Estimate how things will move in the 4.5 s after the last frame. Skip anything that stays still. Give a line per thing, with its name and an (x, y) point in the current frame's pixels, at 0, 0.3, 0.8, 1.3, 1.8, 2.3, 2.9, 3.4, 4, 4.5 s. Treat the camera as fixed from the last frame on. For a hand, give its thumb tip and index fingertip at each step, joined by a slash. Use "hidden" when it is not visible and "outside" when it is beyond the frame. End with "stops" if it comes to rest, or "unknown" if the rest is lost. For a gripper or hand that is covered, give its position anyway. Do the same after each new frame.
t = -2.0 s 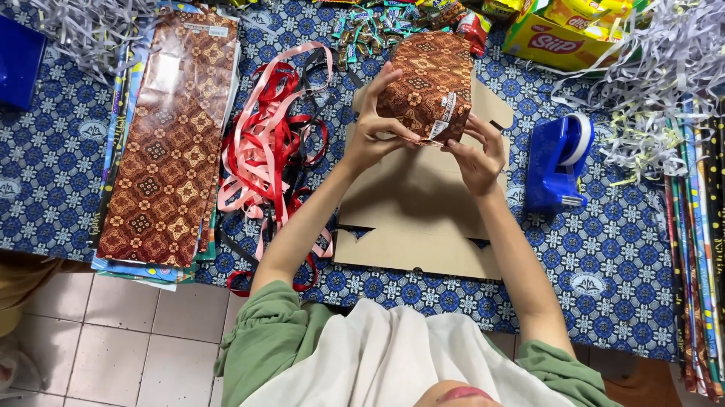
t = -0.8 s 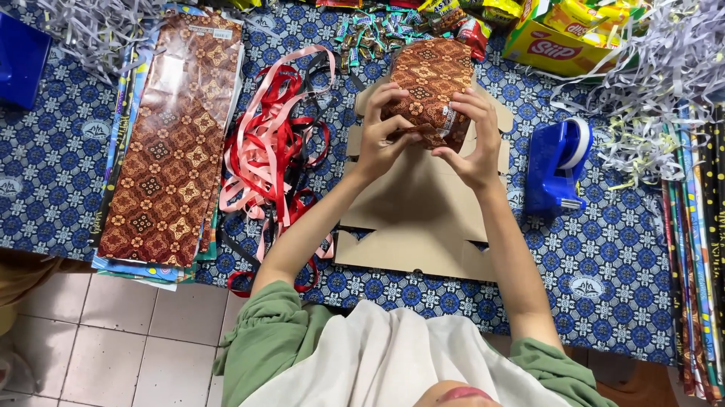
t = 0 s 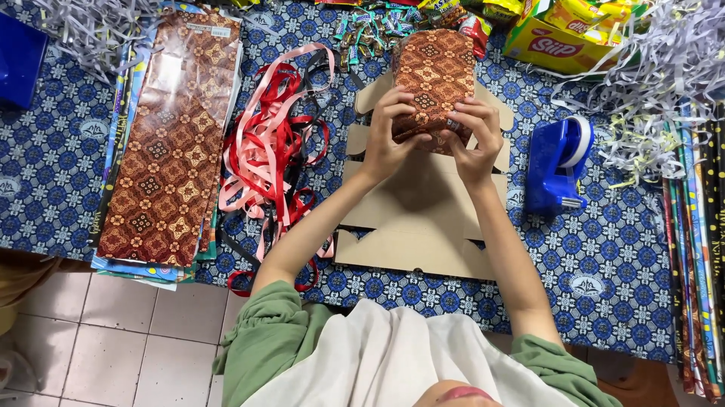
box wrapped in brown batik paper: (434, 85) (432, 68) (436, 64) (442, 64) stops
left hand: (434, 134)/(415, 107) (424, 136)/(424, 126) (423, 138)/(423, 131) (419, 133)/(426, 124) (427, 136)/(427, 126) (428, 140)/(428, 128) (427, 139)/(430, 120) (409, 136)/(430, 122) (431, 144)/(432, 125) (427, 140)/(431, 128)
right hand: (436, 130)/(447, 113) (430, 134)/(439, 128) (426, 139)/(433, 134) (426, 139)/(435, 132) (428, 135)/(437, 134) (431, 130)/(464, 96) (428, 135)/(447, 117) (424, 134)/(434, 132) (429, 138)/(436, 140) (429, 132)/(443, 128)

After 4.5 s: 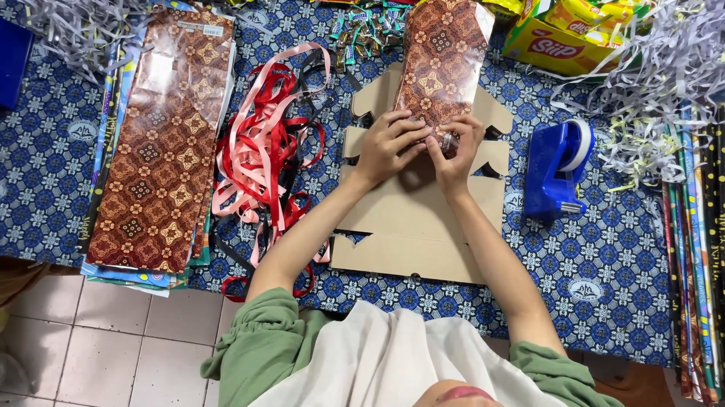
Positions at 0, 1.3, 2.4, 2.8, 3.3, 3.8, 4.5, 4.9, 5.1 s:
box wrapped in brown batik paper: (442, 68) (440, 72) (441, 79) (444, 80) (444, 79) (445, 78) (442, 85) (441, 81) (443, 78)
left hand: (425, 144)/(429, 131) (425, 143)/(415, 123) stops
right hand: (428, 136)/(441, 132) (426, 136)/(465, 104) (591, 194)/(578, 197) (577, 205)/(577, 203) (582, 210)/(581, 214) (570, 216)/(565, 220) (529, 224)/(535, 214) (482, 172)/(491, 156) (464, 162)/(486, 113)

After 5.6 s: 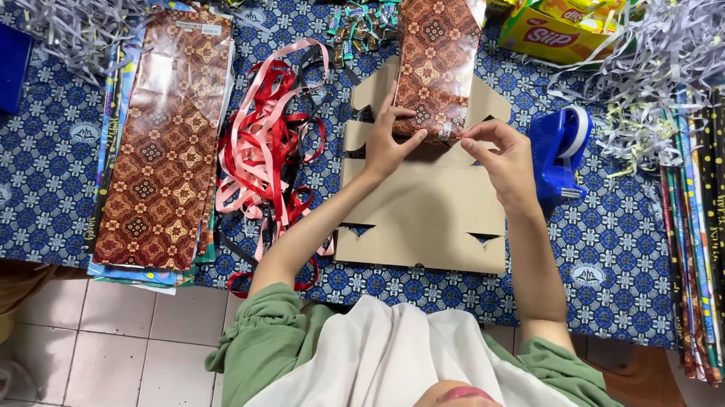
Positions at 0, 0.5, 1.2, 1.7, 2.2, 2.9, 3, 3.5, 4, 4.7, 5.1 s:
left hand: (426, 133)/(415, 115) (427, 132)/(416, 115) (426, 132)/(415, 115) (424, 133)/(415, 117) (426, 134)/(416, 115) (428, 135)/(416, 117) (428, 135)/(416, 117) (429, 135)/(417, 116) (429, 136)/(417, 116) (406, 122)/(394, 92) (401, 126)/(390, 84)
right hand: (458, 142)/(467, 136) (435, 128)/(438, 118) (432, 132)/(444, 94) (430, 130)/(444, 96) (429, 129)/(443, 109) (440, 123)/(444, 107) (432, 135)/(436, 113) (443, 122)/(446, 106) (447, 111)/(445, 102) (458, 104)/(468, 83) (453, 114)/(475, 76)

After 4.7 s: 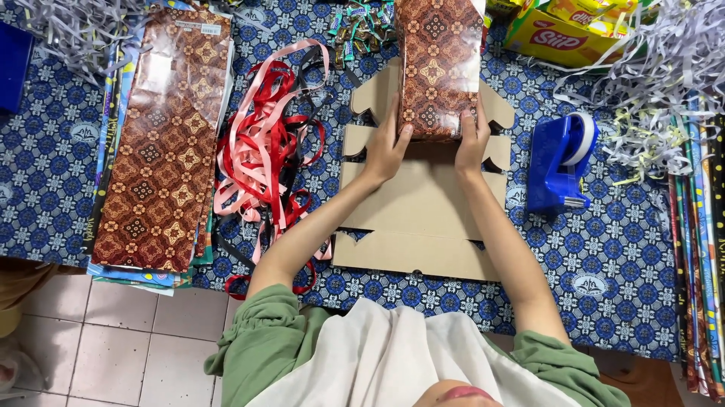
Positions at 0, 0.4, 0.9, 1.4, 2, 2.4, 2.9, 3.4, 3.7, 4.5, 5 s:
box wrapped in brown batik paper: (439, 68) (440, 68) (446, 65) (445, 124) (449, 124) (446, 123) (447, 122) (446, 124) (446, 123) (430, 113) (444, 121)
left hand: (409, 126)/(398, 95) (404, 129)/(394, 87) (408, 130)/(394, 87) (417, 133)/(413, 83) (406, 137)/(406, 101) (406, 135)/(407, 98) (412, 126)/(406, 92) (413, 131)/(411, 103) (411, 132)/(413, 107) (425, 140)/(400, 100) (398, 169)/(411, 117)
right hand: (462, 108)/(472, 87) (456, 118)/(479, 80) (444, 136)/(495, 85) (447, 135)/(478, 88) (460, 129)/(465, 91) (487, 114)/(478, 87) (426, 194)/(432, 181) (411, 183)/(414, 174) (408, 181)/(413, 172) (402, 182)/(393, 174) (383, 186)/(419, 206)

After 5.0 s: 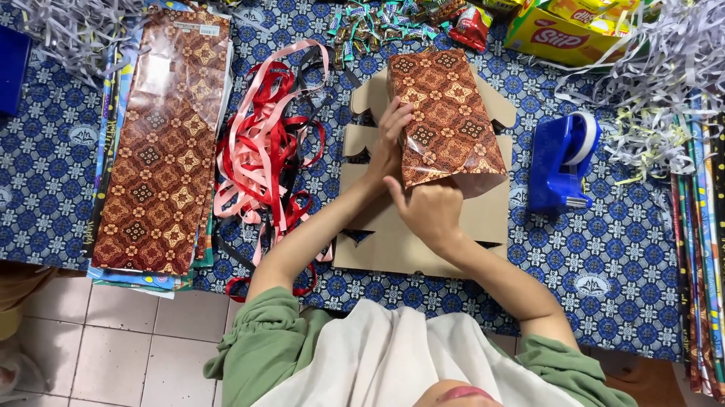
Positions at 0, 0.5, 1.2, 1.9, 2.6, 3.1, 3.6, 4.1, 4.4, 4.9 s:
left hand: (398, 168)/(411, 116) (410, 136)/(414, 113) (420, 136)/(408, 106) (411, 124)/(406, 99) (410, 127)/(407, 103) (406, 130)/(414, 107) (405, 130)/(417, 110) (410, 125)/(410, 101) (398, 121)/(409, 93) (411, 131)/(405, 97)
right hand: (384, 186)/(419, 205) (409, 173)/(428, 205) (409, 171)/(424, 184) (492, 131)/(480, 107) (449, 199)/(472, 177) (484, 172)/(487, 204) (500, 164)/(496, 137) (499, 189)/(526, 184) (456, 158)/(491, 129) (444, 153)/(484, 119)

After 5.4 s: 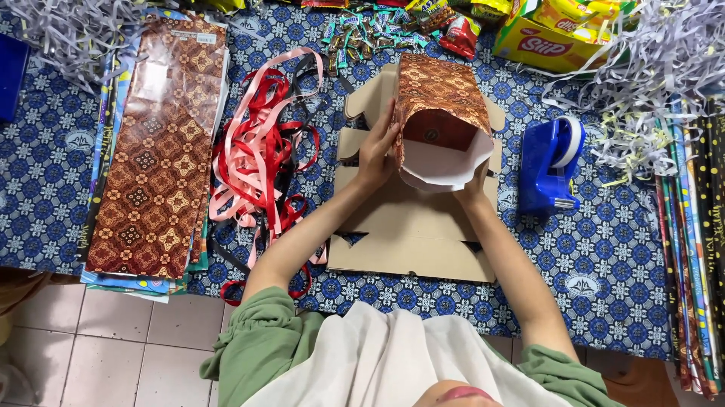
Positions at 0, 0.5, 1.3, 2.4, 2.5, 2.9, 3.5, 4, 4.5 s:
box wrapped in brown batik paper: (443, 119) (437, 119) (439, 117) (441, 114) (441, 114) (438, 114) (437, 107) (434, 102) (439, 88)
left hand: (393, 136)/(404, 124) (388, 142)/(407, 126) (393, 145)/(414, 131) (396, 138)/(410, 116) (395, 137)/(411, 118) (387, 138)/(416, 125) (403, 133)/(423, 126) (405, 140)/(424, 133) (401, 142)/(419, 129)
right hand: (433, 153)/(469, 121) (438, 161)/(471, 130) (435, 158)/(473, 128) (434, 159)/(472, 128) (437, 156)/(470, 127) (457, 145)/(473, 114) (430, 152)/(450, 129) (437, 144)/(437, 134) (430, 148)/(435, 142)

